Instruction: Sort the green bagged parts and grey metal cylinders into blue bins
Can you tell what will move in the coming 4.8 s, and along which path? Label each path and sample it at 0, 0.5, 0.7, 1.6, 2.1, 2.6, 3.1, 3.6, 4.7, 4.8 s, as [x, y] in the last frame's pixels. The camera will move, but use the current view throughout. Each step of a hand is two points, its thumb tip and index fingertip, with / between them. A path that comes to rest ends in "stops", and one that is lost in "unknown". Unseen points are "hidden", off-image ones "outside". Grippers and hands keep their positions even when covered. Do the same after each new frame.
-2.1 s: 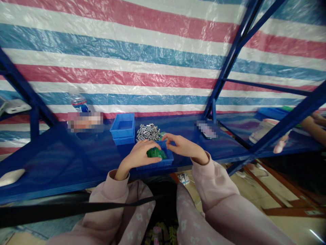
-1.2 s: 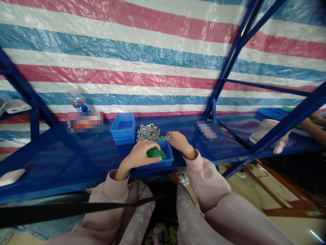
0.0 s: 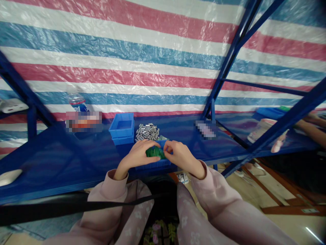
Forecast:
blue bin of green bagged parts: [155, 155] [155, 155] [155, 155] [155, 155] [155, 155] [155, 155] [155, 155] [155, 155] [177, 143] [180, 140]
small green bagged part: [162, 138] [162, 138] [162, 138] [162, 138] [163, 137] [169, 142] [165, 152] [163, 152] hidden hidden
left hand: [160, 159]/[160, 148] [160, 157]/[164, 149] [160, 157]/[164, 151] [160, 158]/[163, 151] [160, 157]/[163, 151] [160, 157]/[163, 151] [160, 157]/[163, 150] [159, 156]/[160, 141] [172, 148]/[167, 139] [175, 150]/[170, 140]
right hand: [166, 151]/[164, 152] [167, 151]/[162, 148] [172, 137]/[167, 133] [166, 140]/[163, 137] [165, 136]/[168, 137] [169, 140]/[168, 137] [170, 148]/[168, 150] [168, 150]/[166, 152] [182, 155]/[187, 139] [190, 149]/[192, 137]

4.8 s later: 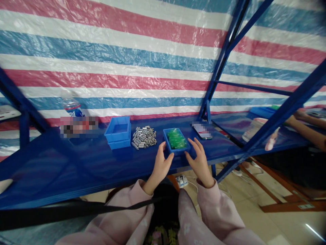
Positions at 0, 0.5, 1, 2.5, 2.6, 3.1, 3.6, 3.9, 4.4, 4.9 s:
blue bin of green bagged parts: [176, 142] [177, 136] [181, 129] stops
empty blue plastic bin: [118, 128] [118, 128] [118, 128] [118, 128] [118, 128] [118, 128] [118, 127] [118, 128] [119, 127] [133, 125]
left hand: [171, 152]/[166, 142] [178, 161]/[177, 147] [180, 163]/[178, 149] [165, 149]/[163, 141] [155, 143]/[153, 136] [131, 140]/[118, 130] [124, 138]/[114, 133] [126, 137]/[113, 133] [127, 136]/[116, 132] [133, 137]/[123, 132]
right hand: [187, 151]/[188, 139] [180, 147]/[183, 137] [182, 139]/[186, 130] [183, 136]/[195, 130] [183, 137]/[195, 130] [181, 138]/[195, 130] [181, 141]/[194, 130] stops

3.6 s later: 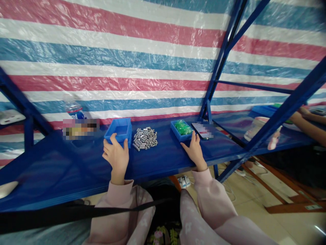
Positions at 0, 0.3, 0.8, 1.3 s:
empty blue plastic bin: [119, 129] [119, 129] [119, 129] [133, 126]
left hand: [125, 140]/[115, 135] [127, 138]/[114, 135] [128, 138]/[116, 134] [133, 139]/[124, 133]

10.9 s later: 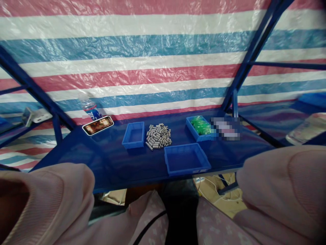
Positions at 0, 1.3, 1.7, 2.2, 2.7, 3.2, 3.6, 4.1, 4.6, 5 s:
grey metal cylinder: hidden hidden hidden hidden hidden hidden hidden [156, 139] [167, 147] [169, 149]

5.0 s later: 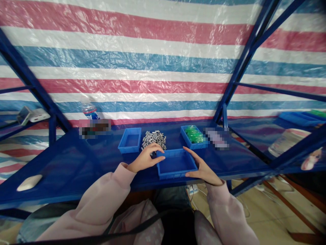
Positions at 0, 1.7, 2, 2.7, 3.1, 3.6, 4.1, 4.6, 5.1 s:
grey metal cylinder: hidden hidden hidden hidden hidden hidden [154, 148] [157, 149] [166, 167]

